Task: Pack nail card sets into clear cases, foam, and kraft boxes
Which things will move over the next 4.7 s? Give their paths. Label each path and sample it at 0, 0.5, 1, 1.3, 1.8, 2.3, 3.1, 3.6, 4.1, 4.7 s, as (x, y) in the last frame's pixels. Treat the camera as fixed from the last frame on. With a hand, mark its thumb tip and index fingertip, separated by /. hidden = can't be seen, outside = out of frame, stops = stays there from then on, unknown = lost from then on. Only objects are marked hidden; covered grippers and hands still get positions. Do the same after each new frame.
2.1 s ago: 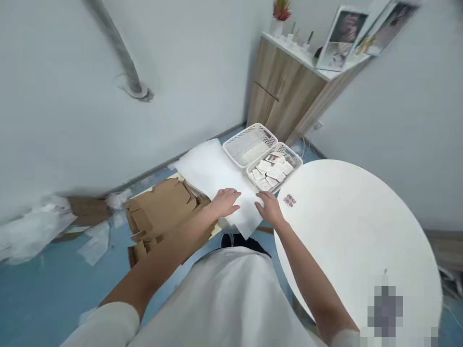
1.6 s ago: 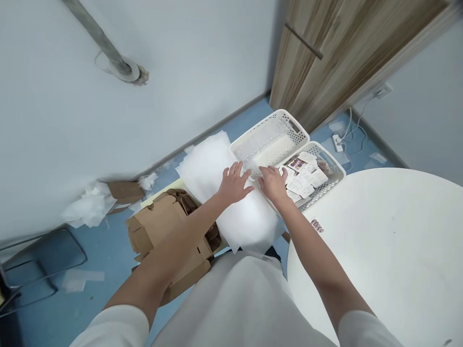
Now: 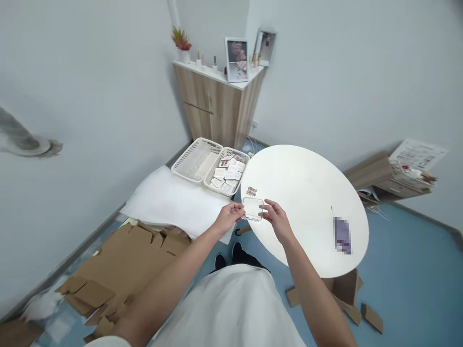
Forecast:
clear plastic hinged case: (252, 208) (304, 236) (320, 231) (320, 229) (311, 222) (326, 223) (327, 231) (334, 234) (338, 240) (326, 226)
left hand: (246, 210)/(244, 209) (303, 232)/(301, 230) (315, 228)/(307, 223) (318, 225)/(309, 219) (310, 214)/(305, 211) (324, 218)/(319, 211) (323, 246)/(320, 217) (333, 248)/(327, 220) (336, 253)/(328, 226) (320, 245)/(312, 231)
right hand: (269, 205)/(264, 201) (318, 237)/(316, 225) (337, 232)/(331, 230) (333, 235)/(331, 238) (334, 251)/(335, 235) (327, 238)/(331, 226) (331, 245)/(331, 232) (337, 250)/(337, 236) (347, 254)/(341, 240) (340, 229)/(329, 231)

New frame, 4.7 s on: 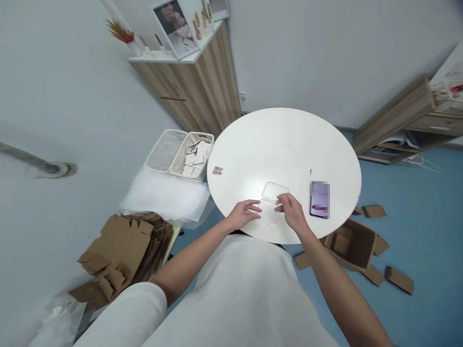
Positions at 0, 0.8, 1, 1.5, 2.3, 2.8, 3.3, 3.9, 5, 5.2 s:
clear plastic hinged case: (273, 196) (268, 206) (267, 204) (267, 203) (270, 197) stops
card of red press-on nails: (218, 171) (218, 171) (218, 171) (218, 171) (218, 171) (218, 171) (219, 171) (223, 175) (251, 202) (262, 207)
left hand: (263, 217)/(262, 203) (260, 215)/(262, 206) (259, 214)/(261, 210) (260, 218)/(257, 210) (261, 214)/(259, 204) (226, 208)/(228, 203) (212, 179)/(216, 171) (213, 177)/(219, 171) (243, 206)/(250, 193) (254, 213)/(259, 200)
right hand: (284, 197)/(279, 200) (273, 215)/(276, 207) (271, 214)/(274, 207) (275, 219)/(277, 214) (274, 214)/(275, 208) (263, 216)/(263, 213) (229, 190)/(231, 185) (225, 180)/(229, 170) (254, 209)/(259, 196) (265, 216)/(269, 202)

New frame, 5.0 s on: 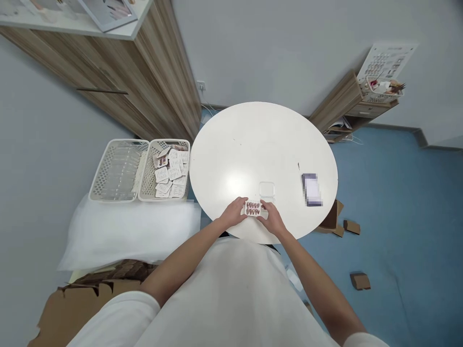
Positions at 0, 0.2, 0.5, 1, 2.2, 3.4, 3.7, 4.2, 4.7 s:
clear plastic hinged case: (267, 194) (267, 194) (267, 194) (267, 194) (267, 196) (260, 217) (264, 223) (270, 227) (277, 221)
card of red press-on nails: (252, 208) (263, 210) (265, 206) (265, 205) (265, 205) (258, 224) (262, 229) (268, 226) (274, 219)
left hand: (246, 216)/(250, 200) (258, 219)/(259, 204) (261, 215)/(262, 199) (261, 213)/(262, 198) (263, 214)/(258, 203) (253, 226)/(251, 221) (254, 231)/(253, 225) (260, 227)/(260, 220) (268, 222)/(265, 216)
right hand: (258, 216)/(259, 200) (269, 219)/(269, 204) (273, 214)/(272, 199) (272, 212)/(271, 199) (274, 211)/(274, 197) (274, 222)/(270, 213) (274, 221)/(269, 212) (282, 223)/(276, 215) (291, 223)/(285, 210)

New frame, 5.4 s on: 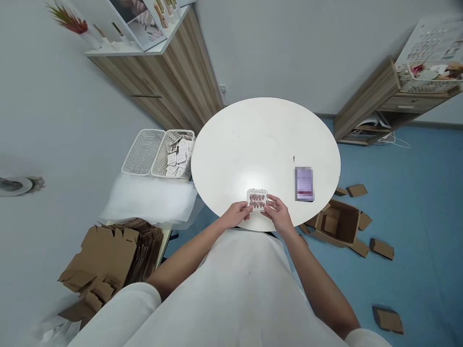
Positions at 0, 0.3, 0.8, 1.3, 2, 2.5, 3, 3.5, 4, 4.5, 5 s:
clear plastic hinged case: (258, 200) (256, 201) (260, 198) (240, 194) (203, 174) (202, 166) stops
card of red press-on nails: (258, 200) (256, 201) (260, 199) (241, 195) (203, 174) (202, 166) stops
left hand: (253, 208)/(250, 216) (252, 208)/(248, 217) (249, 204)/(250, 200) (235, 201)/(234, 190) (201, 180)/(198, 171) (201, 175)/(196, 165) (199, 176)/(195, 166) (198, 179)/(194, 168) (196, 193)/(195, 185) (194, 224)/(193, 215) (162, 215)/(163, 206)
right hand: (266, 206)/(267, 196) (265, 205)/(266, 198) (267, 202)/(270, 197) (245, 198)/(251, 192) (202, 178)/(211, 170) (201, 172)/(208, 164) (201, 174)/(208, 166) (201, 177)/(209, 168) (209, 193)/(213, 184) (206, 207)/(207, 203) (173, 210)/(176, 206)

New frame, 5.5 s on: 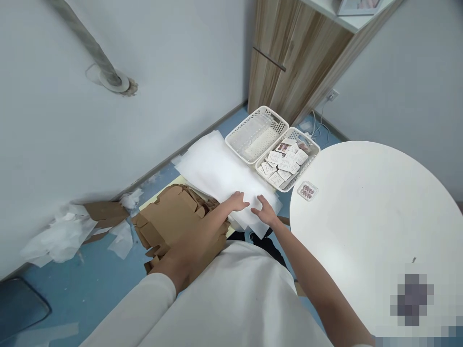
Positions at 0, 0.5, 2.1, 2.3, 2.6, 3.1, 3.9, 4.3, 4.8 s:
white foam sheet: (224, 179) (225, 179) (299, 205) (324, 222) (343, 239) (338, 238) (333, 230) stops
right hand: (252, 209)/(258, 196) (241, 213)/(244, 195) (353, 237)/(348, 224) (397, 276)/(397, 261) (387, 292)/(392, 281) (368, 292)/(374, 280) (353, 273)/(360, 260) (351, 270)/(355, 257) (319, 221)/(322, 210)

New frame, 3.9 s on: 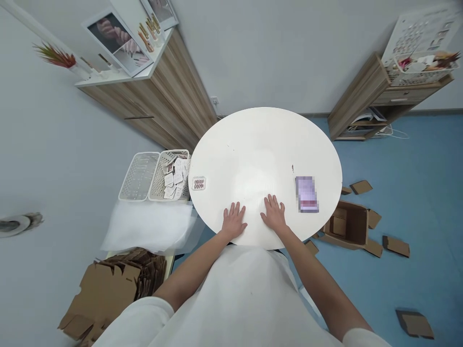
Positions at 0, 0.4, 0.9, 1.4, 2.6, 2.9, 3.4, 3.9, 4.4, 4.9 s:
clear plastic hinged case: (199, 183) (199, 183) (199, 183) (203, 187) (252, 205) (251, 210) (251, 210) (251, 210) (248, 214) (245, 223)
card of red press-on nails: (199, 183) (199, 183) (199, 183) (204, 188) (252, 207) (252, 210) (252, 210) (252, 210) hidden hidden
left hand: (246, 224)/(246, 208) (245, 224)/(243, 206) (199, 196)/(192, 186) (201, 198)/(200, 187) (246, 224)/(245, 209) (244, 235)/(244, 222) (233, 228)/(238, 227) (236, 212)/(236, 206) (240, 217)/(247, 213) (240, 231)/(244, 222)
right hand: (264, 213)/(264, 199) (262, 211)/(262, 200) (211, 199)/(214, 189) (203, 200)/(208, 188) (260, 225)/(257, 214) (259, 228)/(258, 225) (253, 240)/(254, 232) (264, 218)/(263, 221) (261, 220)/(254, 216) (247, 231)/(248, 222)

